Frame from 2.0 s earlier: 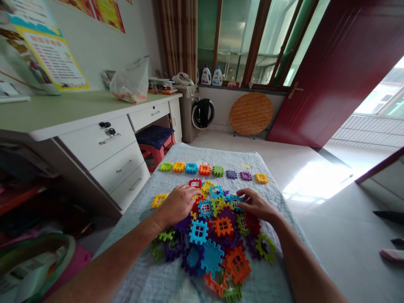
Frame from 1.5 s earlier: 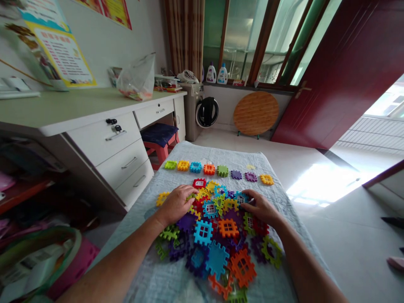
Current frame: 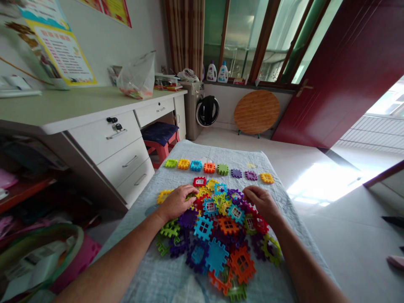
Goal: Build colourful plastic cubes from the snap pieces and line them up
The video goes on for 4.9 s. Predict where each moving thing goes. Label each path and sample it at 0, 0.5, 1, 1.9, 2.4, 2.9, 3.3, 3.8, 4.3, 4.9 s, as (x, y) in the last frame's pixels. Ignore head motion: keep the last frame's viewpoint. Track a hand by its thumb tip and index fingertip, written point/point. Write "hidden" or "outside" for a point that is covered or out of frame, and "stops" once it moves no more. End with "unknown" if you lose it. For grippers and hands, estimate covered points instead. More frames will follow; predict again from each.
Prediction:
dark purple solid snap piece: hidden (240, 193) (247, 194) (239, 197) (220, 200) (225, 199) (247, 193) (244, 195) (250, 192) (249, 191)
left hand: (195, 198)/(199, 195) (195, 198)/(200, 195) (195, 200)/(199, 195) (210, 209)/(213, 195) (223, 207)/(222, 188) (219, 206)/(222, 186) (190, 183)/(190, 177) (188, 189)/(192, 185) stops
right hand: (245, 192)/(242, 196) (242, 194)/(241, 190) (249, 197)/(249, 197) (233, 201)/(233, 192) (216, 215)/(216, 194) (225, 206)/(227, 190) (246, 195)/(247, 187) (241, 198)/(243, 191) (247, 196)/(249, 186) (246, 196)/(248, 186)

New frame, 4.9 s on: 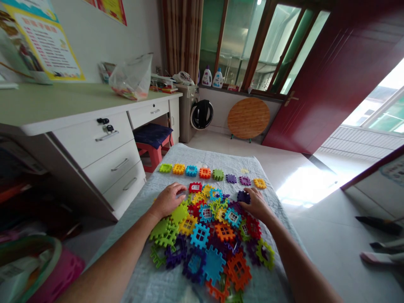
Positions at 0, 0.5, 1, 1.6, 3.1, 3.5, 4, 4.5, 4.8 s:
dark purple solid snap piece: (244, 197) (235, 178) stops
red snap piece with white window: (196, 188) (196, 188) (196, 188) (196, 188) (196, 188) (197, 187) (198, 186) (191, 191) (202, 205)
left hand: (184, 196)/(188, 192) (184, 196)/(188, 192) (184, 196)/(187, 192) (184, 196)/(188, 193) (185, 196)/(188, 193) (194, 188)/(195, 186) (199, 191)/(197, 183) (192, 190)/(192, 191) (203, 204)/(205, 199)
right hand: (241, 202)/(242, 191) (235, 184)/(234, 175) (232, 183)/(229, 175) (234, 189)/(232, 177) (246, 203)/(243, 200) stops

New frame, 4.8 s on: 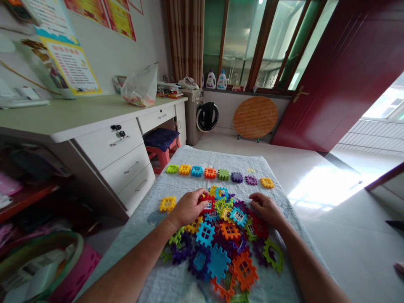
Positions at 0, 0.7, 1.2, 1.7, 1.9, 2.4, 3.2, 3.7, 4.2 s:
red snap piece with white window: (206, 203) (205, 202) (205, 201) (205, 203) (205, 204) (206, 205) (203, 202) (229, 197) (229, 200)
yellow snap piece: (267, 183) (267, 183) (266, 182) (265, 177) (231, 166) (184, 165) stops
left hand: (207, 202)/(210, 197) (204, 204)/(207, 195) (203, 204)/(207, 194) (204, 204)/(207, 196) (205, 205)/(207, 197) (203, 206)/(205, 200) (202, 201)/(205, 195) (197, 195)/(200, 191) (201, 208)/(204, 204)
right hand: (253, 203)/(249, 200) (253, 202)/(251, 199) (269, 188)/(265, 174) (262, 182)/(261, 177) (230, 171)/(229, 164) (182, 168)/(184, 161) (200, 179)/(198, 173) (228, 194)/(227, 192) (228, 205)/(225, 195)

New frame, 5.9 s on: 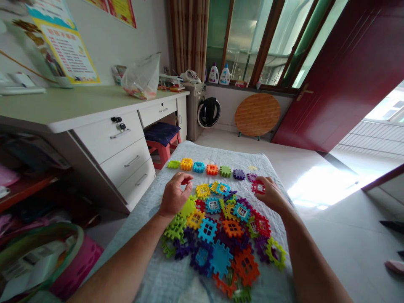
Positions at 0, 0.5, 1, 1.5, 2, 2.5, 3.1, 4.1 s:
red snap piece with white window: (259, 188) (263, 191) (260, 192) (269, 178) (267, 178) (270, 180) stops
dark red snap piece: (262, 225) (262, 225) (262, 225) (262, 225) (262, 225) (262, 225) (264, 226) (264, 209)
left hand: (191, 183)/(194, 180) (187, 181)/(189, 179) (183, 181)/(182, 179) (184, 182)/(183, 180) (184, 182)/(183, 181) (182, 182)/(182, 181) (185, 188)/(185, 187) (187, 188)/(186, 187)
right hand: (255, 194)/(253, 182) (261, 193)/(262, 184) (258, 197)/(257, 188) (268, 184)/(266, 177) (269, 185)/(263, 176) (273, 187)/(273, 179) (259, 218)/(258, 211) (263, 203)/(261, 201)

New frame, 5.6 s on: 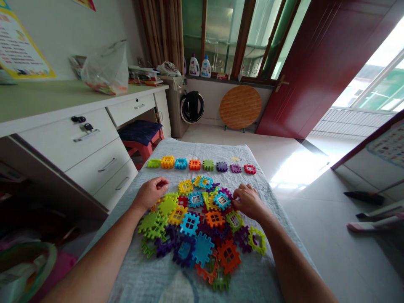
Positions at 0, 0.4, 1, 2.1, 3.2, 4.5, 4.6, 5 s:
dark red snap piece: hidden hidden (248, 193) hidden (247, 195) (248, 168) stops
right hand: (234, 202)/(234, 201) (234, 204)/(236, 203) (228, 213)/(232, 201) unknown

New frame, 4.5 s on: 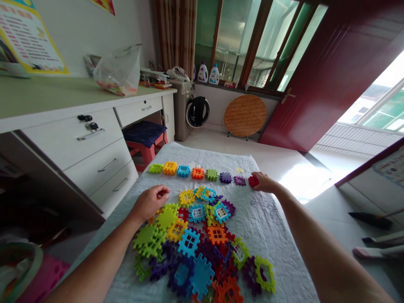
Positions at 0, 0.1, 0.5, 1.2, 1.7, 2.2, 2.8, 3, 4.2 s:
magenta snap piece: (229, 207) (229, 207) (229, 207) (229, 207) (229, 207) (229, 207) (234, 209) (242, 209) (246, 217)
right hand: (255, 188)/(251, 177) (255, 188)/(250, 179) (255, 188)/(250, 179) (249, 215)/(244, 200) (253, 210)/(248, 206) (254, 209)/(249, 204) (238, 213)/(234, 213) (247, 206)/(246, 216) (221, 233)/(215, 217)

